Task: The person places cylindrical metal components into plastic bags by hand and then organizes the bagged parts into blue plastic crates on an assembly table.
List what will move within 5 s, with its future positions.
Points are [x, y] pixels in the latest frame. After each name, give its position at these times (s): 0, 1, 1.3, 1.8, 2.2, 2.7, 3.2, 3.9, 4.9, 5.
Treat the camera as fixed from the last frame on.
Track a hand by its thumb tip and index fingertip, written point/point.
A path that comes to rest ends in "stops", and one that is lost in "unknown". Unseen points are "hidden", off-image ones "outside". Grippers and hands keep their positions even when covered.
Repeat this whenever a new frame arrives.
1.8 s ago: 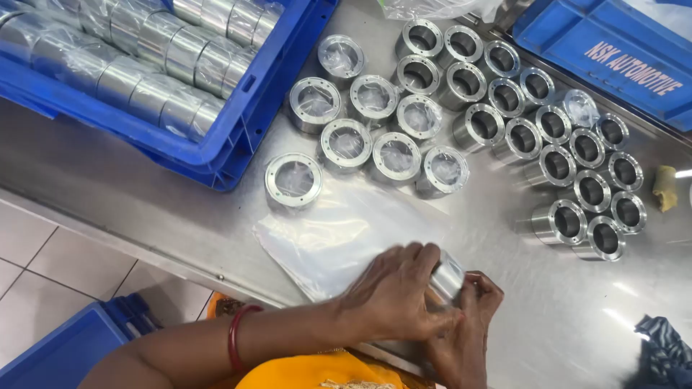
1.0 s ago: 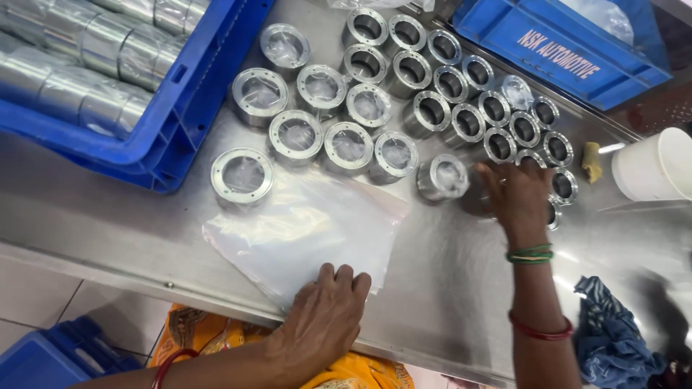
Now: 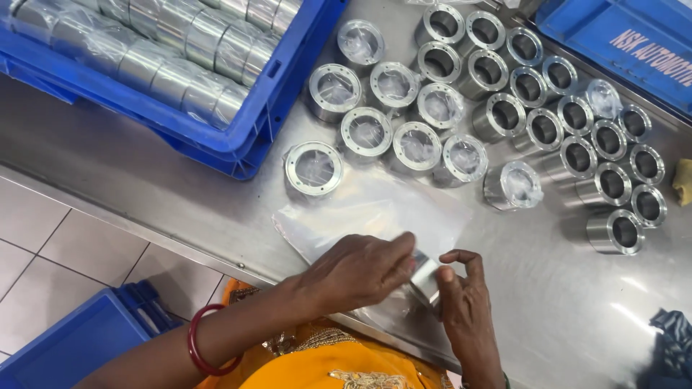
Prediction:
metal cylinder: [426, 278] [480, 270] [511, 278] [481, 212] stops
metal cylinder: [616, 232] [616, 232] [616, 232] [614, 216] [541, 260] [425, 267] [474, 277] [491, 296] [527, 220] [527, 220]
metal cylinder: [605, 185] [605, 185] [605, 185] [605, 185] [605, 185] [605, 185] [605, 185] [605, 185] [598, 168] [592, 170]
clear plastic bag: [384, 265] [477, 272] [511, 279] [488, 212] [488, 212] [488, 212] [488, 212] [488, 212] hidden hidden
clear plastic bag: hidden hidden hidden hidden [382, 236] [378, 254] [496, 295] [492, 296] [531, 219] [531, 219]
left hand: [409, 263]/[398, 258] [476, 300]/[459, 250] [430, 329]/[434, 268] [376, 302]/[399, 283] [410, 286]/[397, 277] [409, 248]/[394, 245] [484, 325]/[504, 276] [489, 334]/[473, 296] [386, 279]/[388, 278] [378, 274]/[379, 284]
right hand: [432, 272]/[443, 263] [454, 298]/[479, 268] [520, 270]/[524, 259] [592, 205]/[652, 205] [502, 264]/[559, 239] [449, 253]/[445, 249] [453, 297]/[463, 275] [473, 300]/[500, 284] [573, 177]/[615, 158] [571, 177]/[612, 154]

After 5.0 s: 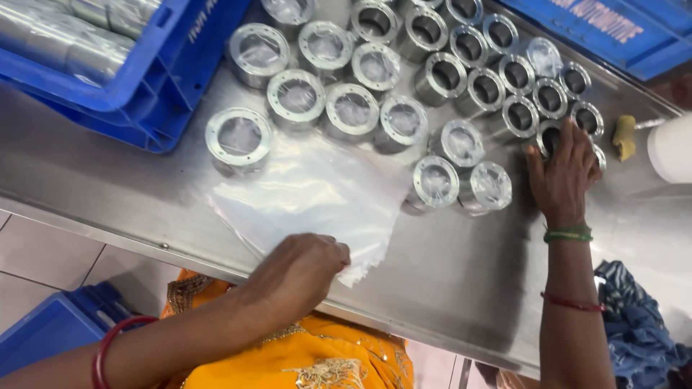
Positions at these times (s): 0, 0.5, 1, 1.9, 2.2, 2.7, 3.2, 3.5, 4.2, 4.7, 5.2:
metal cylinder: [549, 142] [518, 242] [367, 261] [409, 264] [434, 276] [515, 241] [495, 151] stops
metal cylinder: [594, 160] [594, 160] [594, 160] [594, 160] [594, 160] [594, 160] [585, 161] [554, 196] [379, 254] [389, 268] [436, 283]
clear plastic bag: [319, 221] [316, 222] [313, 246] [406, 293] [433, 276] [511, 239] [494, 153] stops
clear plastic bag: hidden hidden hidden hidden hidden hidden hidden [310, 226] [313, 246] [428, 285] [436, 283]
left hand: [336, 260]/[338, 270] [366, 269]/[357, 254] [360, 239]/[348, 241] [391, 271]/[401, 236] [441, 315]/[429, 246] [346, 317]/[370, 268] [326, 285]/[341, 277] [350, 284]/[334, 274] [363, 245]/[352, 243] [378, 302]/[407, 224] [435, 322]/[416, 261]
right hand: [531, 150]/[569, 126] [491, 245]/[539, 231] [380, 263]/[400, 245] [398, 287]/[398, 280] [426, 307]/[451, 272] [549, 247]/[550, 239] [574, 147]/[594, 149] [528, 199]/[578, 186] [398, 255]/[403, 247] [401, 286]/[406, 278] [407, 316]/[434, 272]

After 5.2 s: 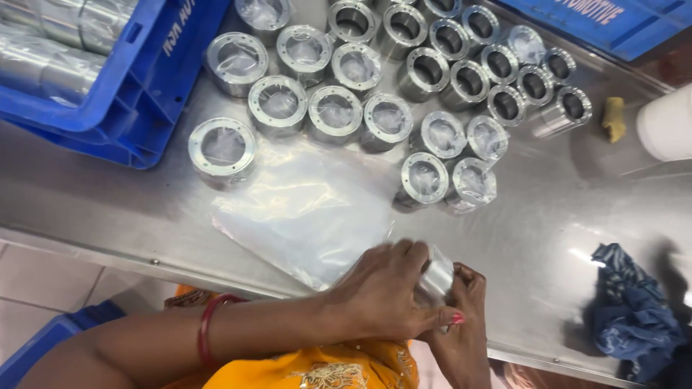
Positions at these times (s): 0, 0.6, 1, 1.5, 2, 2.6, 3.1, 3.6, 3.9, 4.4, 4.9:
metal cylinder: [435, 274] [521, 202] [517, 189] stops
metal cylinder: [566, 109] [566, 109] [564, 105] [561, 158] [462, 274] [340, 227] [400, 239] [443, 301] [540, 285] [518, 239] [518, 239]
metal cylinder: [556, 66] [556, 66] [556, 66] [573, 134] [472, 229] [465, 240] [465, 240] [465, 240] [465, 240] [466, 244] [442, 278]
clear plastic bag: [435, 274] [520, 201] [512, 188] [512, 188] [512, 188] [512, 188] [512, 188] hidden hidden hidden hidden
clear plastic bag: hidden hidden hidden [309, 218] [317, 231] [343, 232] [395, 274] [442, 301] [540, 285] [515, 235] [515, 235]
left hand: [439, 314]/[416, 256] [352, 321]/[368, 279] [346, 281]/[352, 267] [362, 272]/[346, 258] [383, 253]/[376, 256] [444, 272]/[440, 256] [385, 254]/[387, 223] [423, 315]/[421, 262] [380, 314]/[393, 271] [363, 307]/[370, 278] [382, 273]/[367, 269]
right hand: [412, 312]/[435, 267] [541, 194]/[540, 187] [561, 90]/[571, 77] [550, 161]/[577, 145] [444, 275]/[481, 240] [389, 269]/[416, 244] [403, 275]/[399, 267] [454, 285]/[472, 268] [551, 266]/[572, 256] [456, 256]/[490, 215] [434, 288]/[459, 244]

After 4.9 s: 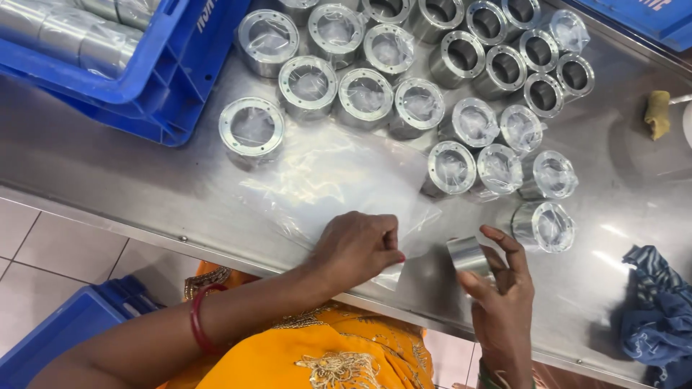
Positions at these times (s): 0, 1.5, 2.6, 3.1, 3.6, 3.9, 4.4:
metal cylinder: [471, 263] [468, 268] [487, 231] stops
metal cylinder: [573, 76] [573, 76] hidden [617, 119] [646, 235] [627, 253] [442, 294]
metal cylinder: [541, 96] [541, 96] [541, 96] [570, 137] [588, 219] stops
metal cylinder: [536, 52] [536, 52] [536, 52] [575, 92] [610, 187] stops
clear plastic bag: [341, 216] [467, 268] [489, 230] stops
clear plastic bag: hidden hidden hidden [355, 216] [350, 208] [348, 232] [352, 238]
left hand: [404, 256]/[389, 251] [475, 298]/[444, 267] [425, 276]/[424, 267] [422, 263]/[416, 260] [411, 258]/[401, 247] [413, 257]/[400, 247] [405, 274]/[393, 271]
right hand: [459, 273]/[486, 230] [440, 284]/[473, 265] [551, 79]/[558, 48] [593, 126]/[593, 102] [652, 235]/[687, 216] [591, 249]/[635, 230] [435, 306]/[451, 253]

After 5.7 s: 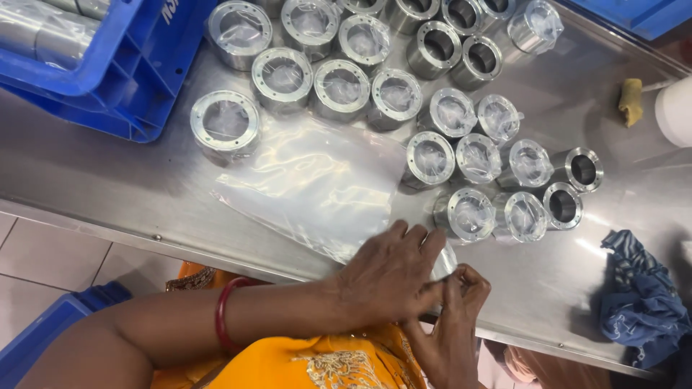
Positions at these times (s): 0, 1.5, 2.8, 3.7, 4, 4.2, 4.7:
metal cylinder: [438, 260] [536, 127] stops
metal cylinder: [559, 205] [535, 274] [353, 243] [481, 295] [580, 265] [560, 229] [560, 229]
metal cylinder: [576, 170] [576, 170] [576, 170] [576, 170] [576, 170] [576, 170] [599, 184]
clear plastic bag: [438, 260] [535, 124] [535, 124] [535, 124] hidden hidden hidden
clear plastic bag: hidden [313, 203] [363, 251] [481, 295] [580, 266] [558, 229] [558, 229]
left hand: [438, 284]/[431, 241] [330, 244]/[336, 236] [417, 319]/[441, 284] [410, 294]/[414, 239] [370, 278]/[379, 254] [352, 260]/[362, 254] [350, 235]/[346, 235]
right hand: [411, 304]/[438, 277] [506, 271]/[551, 250] [396, 263]/[400, 248] [490, 280]/[519, 267] [613, 255]/[618, 259] [604, 207]/[592, 210] [605, 174]/[610, 159]

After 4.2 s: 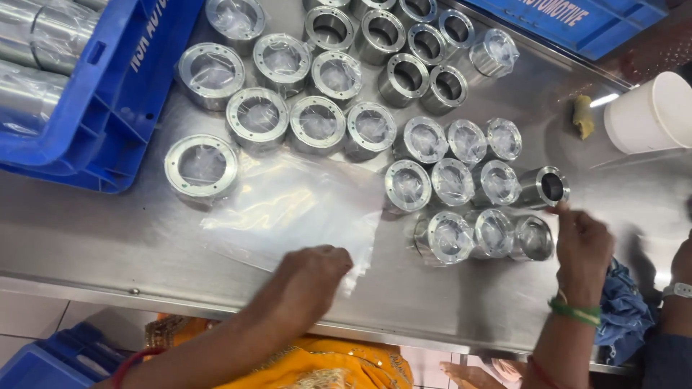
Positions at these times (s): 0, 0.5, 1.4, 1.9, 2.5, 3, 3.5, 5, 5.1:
metal cylinder: [543, 188] [552, 186] [298, 212] [361, 242] [395, 286] [533, 187] [526, 181] stops
metal cylinder: [443, 90] [443, 90] [443, 90] [443, 90] [443, 90] [443, 90] [426, 82] [348, 249] [358, 245]
clear plastic bag: hidden [283, 225] [301, 222] [376, 273] [395, 285] [533, 187] [526, 181] stops
clear plastic bag: hidden hidden hidden hidden hidden hidden [298, 223] [354, 268] [363, 254]
left hand: [330, 277]/[340, 270] [327, 252]/[323, 253] [402, 259]/[400, 247] [357, 266]/[355, 227] [376, 296]/[370, 253] [336, 270]/[341, 259] [339, 260]/[331, 252] [335, 247]/[338, 227] [346, 242]/[351, 217]
right hand: [560, 207]/[551, 210] [558, 176]/[562, 162] [369, 263]/[381, 243] [370, 275]/[367, 267] [409, 259]/[427, 237] [555, 167]/[552, 169] [405, 111]/[434, 52] [361, 267]/[354, 264] [366, 273]/[364, 253]

